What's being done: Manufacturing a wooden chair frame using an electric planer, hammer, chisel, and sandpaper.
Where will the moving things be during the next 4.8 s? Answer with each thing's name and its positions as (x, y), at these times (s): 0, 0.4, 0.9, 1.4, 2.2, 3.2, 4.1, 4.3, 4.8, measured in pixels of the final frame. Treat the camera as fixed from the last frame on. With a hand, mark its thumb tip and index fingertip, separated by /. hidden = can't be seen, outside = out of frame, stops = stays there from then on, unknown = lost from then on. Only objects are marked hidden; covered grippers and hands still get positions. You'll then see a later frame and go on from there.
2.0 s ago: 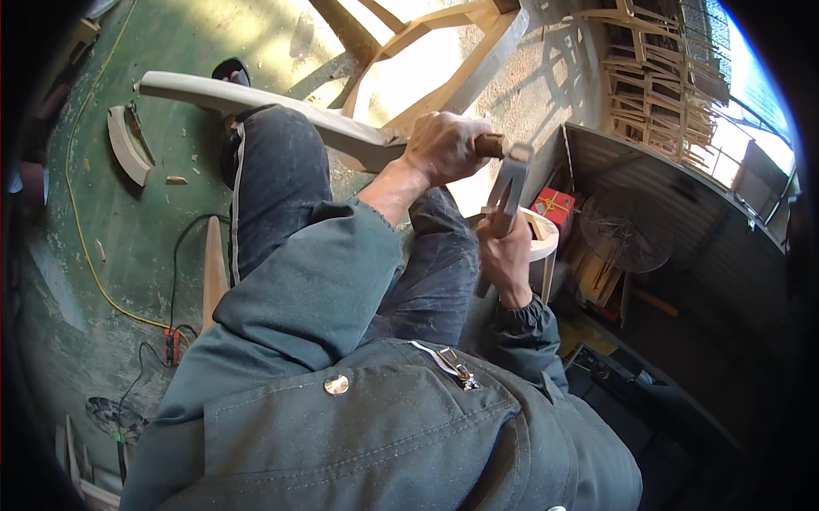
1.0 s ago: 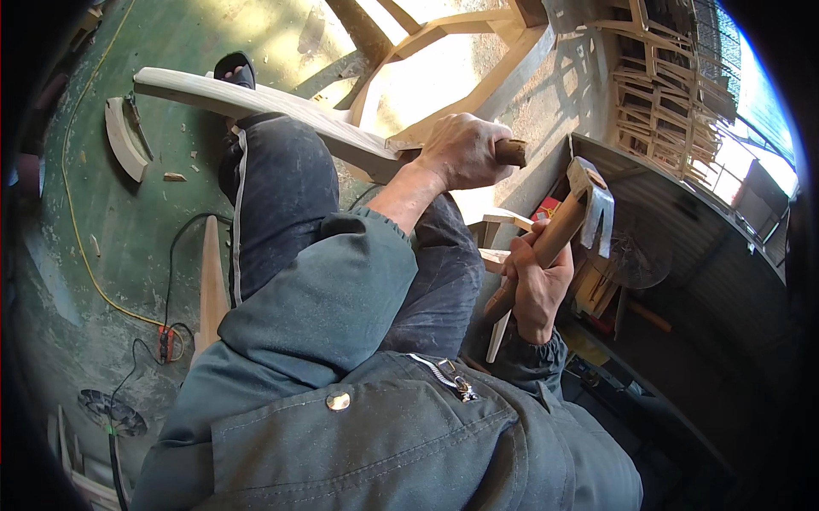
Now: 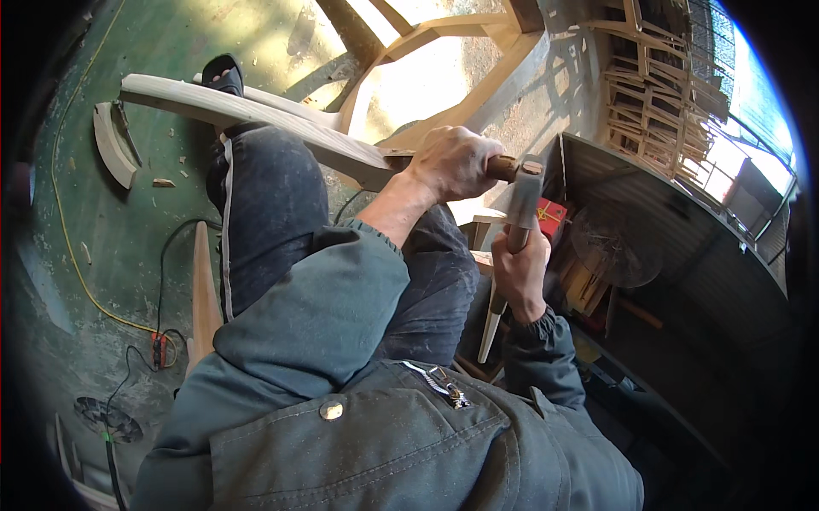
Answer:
wooden-handled chisel: (461, 164) (455, 164) (463, 184) (470, 168) (466, 162) (463, 175) (470, 155) stops
claw hammer with wooden handle: (517, 233) (523, 241) (516, 248) (513, 255) (615, 272) (518, 262) (517, 251) (557, 242) (575, 231)
left hand: (503, 169)/(492, 164) (499, 170)/(494, 162) (494, 204)/(496, 201) (515, 169)/(503, 161) (518, 163)/(503, 155) (510, 181)/(497, 174) (511, 153)/(501, 145) stops
right hand: (521, 234)/(524, 235) (505, 240)/(513, 243) (486, 261)/(495, 259) (481, 263)/(488, 259) (579, 245)/(591, 242) (480, 276)/(489, 276) (477, 265)/(485, 264) (523, 249)/(534, 250) (537, 220)/(543, 222)

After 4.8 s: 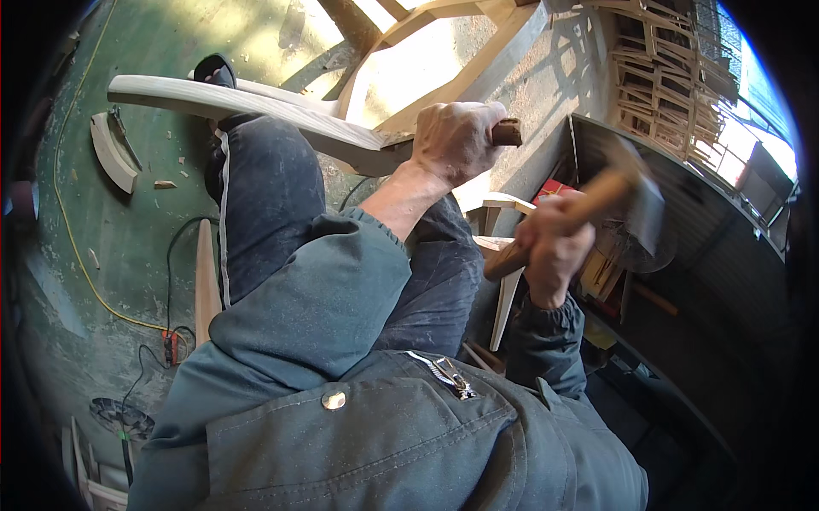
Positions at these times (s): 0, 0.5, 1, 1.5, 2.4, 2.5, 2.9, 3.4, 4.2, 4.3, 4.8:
wooden-handled chisel: (463, 138) (465, 153) (457, 151) (452, 158) (457, 151) (459, 151) (458, 145) (459, 154) (399, 270) (403, 280) (353, 265)
claw hammer with wooden handle: (578, 215) (544, 235) (546, 225) (534, 221) (539, 225) (535, 227) (568, 236) (510, 255) (474, 295) (470, 299) (460, 288)
left hand: (508, 138)/(496, 132) (513, 153)/(503, 146) (506, 147)/(496, 139) (501, 159)/(486, 152) (504, 153)/(493, 147) (502, 153)/(492, 146) (503, 149)/(492, 143) (496, 148)/(489, 148) (359, 172)/(353, 188) (372, 189)/(367, 205) (340, 228)/(334, 250)
right hand: (537, 204)/(543, 206) (509, 242)/(519, 240) (502, 236)/(515, 235) (520, 219)/(524, 223) (501, 233)/(510, 231) (494, 235)/(504, 233) (512, 225)/(521, 227) (485, 252)/(493, 250) (455, 309)/(458, 286) (452, 312)/(456, 290) (446, 287)/(445, 281)

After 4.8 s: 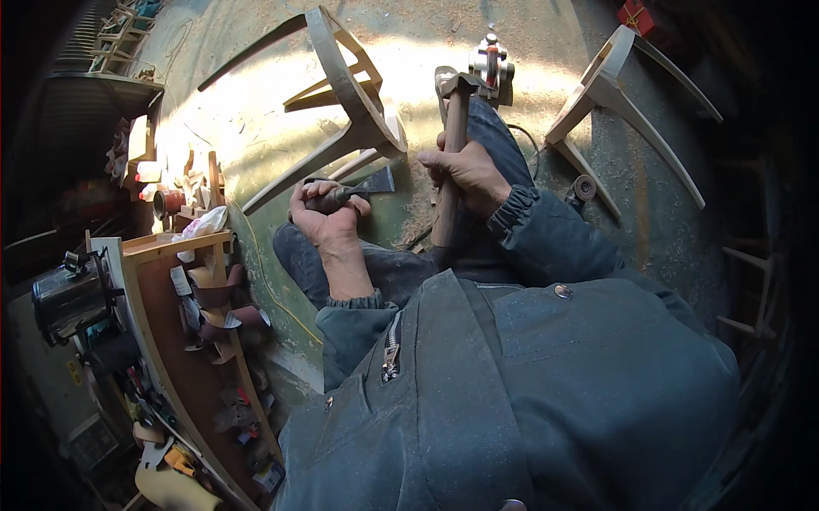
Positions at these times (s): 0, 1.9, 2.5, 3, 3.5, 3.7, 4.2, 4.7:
wooden-handled chisel: (343, 194) (381, 175) (384, 179) (340, 193) (376, 197) (376, 208) (380, 202) hidden
claw hammer with wooden handle: (453, 148) (444, 149) (439, 144) (401, 195) (396, 184) (351, 183) (317, 209) (317, 209)
left hand: (299, 182)/(304, 192) (353, 174)/(355, 160) (353, 173)/(353, 163) (361, 188)/(349, 188) (380, 201)/(373, 194) (373, 207)/(376, 201) (379, 205)/(370, 199) (246, 193)/(274, 180)
right hand: (420, 157)/(432, 155) (412, 171)/(421, 155) (422, 157)/(429, 152) (412, 194)/(416, 192) (421, 188)/(419, 175) (395, 191)/(383, 175) (381, 207)/(377, 198) (414, 201)/(416, 195)

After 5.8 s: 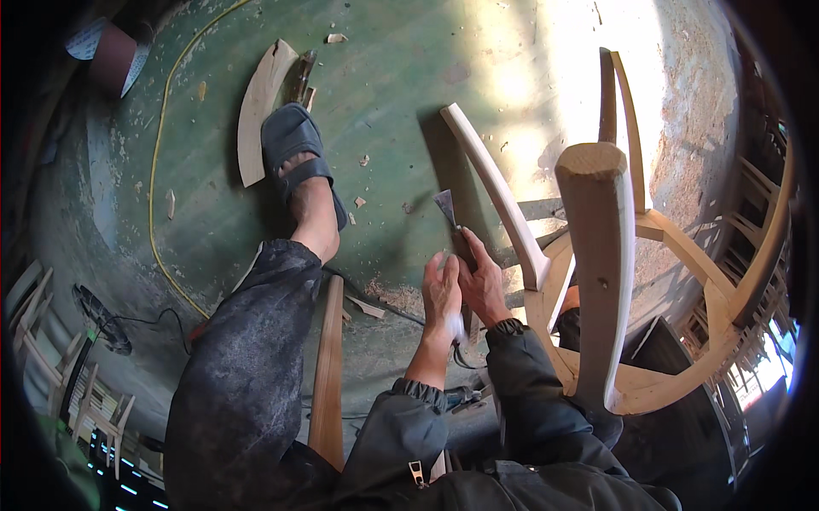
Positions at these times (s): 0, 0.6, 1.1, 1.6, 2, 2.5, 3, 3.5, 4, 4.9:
wooden-handled chisel: (457, 235) (428, 171) (415, 159) (415, 195) (425, 158) (429, 174) (404, 200) (447, 145) (424, 199) (421, 189)
left hand: (457, 254)/(446, 249) (435, 183)/(421, 165) (434, 177)/(424, 156) (429, 188)/(417, 175) (442, 171)/(429, 160) (437, 174)/(434, 168) (411, 193)/(409, 191) (442, 163)/(443, 165) (421, 192)/(424, 185) (456, 206)/(431, 169)
right hand: (460, 254)/(471, 228) (429, 204)/(438, 179) (424, 197)/(436, 170) (429, 213)/(427, 190) (437, 190)/(444, 166) (437, 199)/(444, 174) (419, 219)/(420, 197) (444, 187)/(442, 164) (436, 216)/(424, 207) (441, 209)/(440, 189)

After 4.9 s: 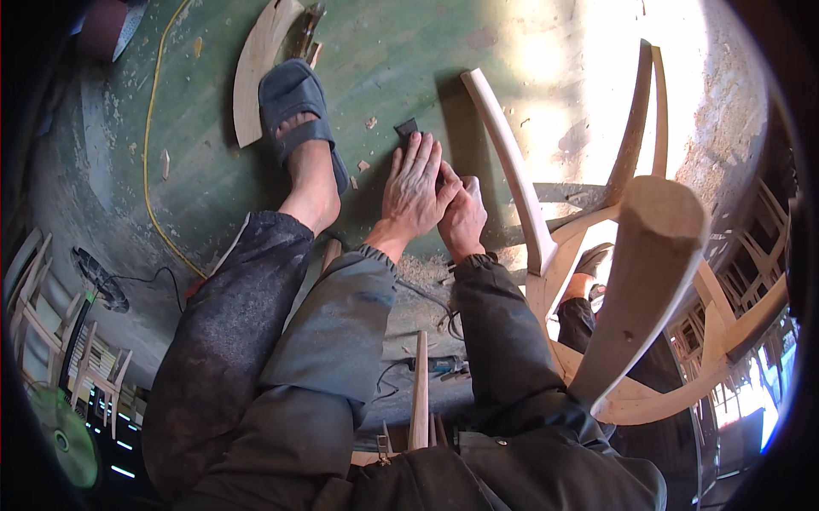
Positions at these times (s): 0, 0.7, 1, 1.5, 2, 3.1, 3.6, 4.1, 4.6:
wooden-handled chisel: (426, 160) (449, 124) (414, 172) (448, 232) (438, 198) (455, 127) (414, 235) (439, 362) (442, 475)
left hand: (463, 181)/(439, 139) (490, 156)/(463, 115) (448, 184)/(427, 145) (423, 183)/(418, 167) (414, 159)/(400, 143) (475, 154)/(453, 125) (427, 222)/(405, 202) (436, 280)/(449, 300) (479, 453)/(484, 475)
right hand: (446, 183)/(446, 161) (454, 164)/(465, 138) (426, 199)/(425, 176) (473, 245)/(450, 243) (445, 223)/(453, 190) (455, 172)/(457, 147) (429, 248)/(432, 227) (435, 403)/(462, 363) (439, 282)/(456, 272)

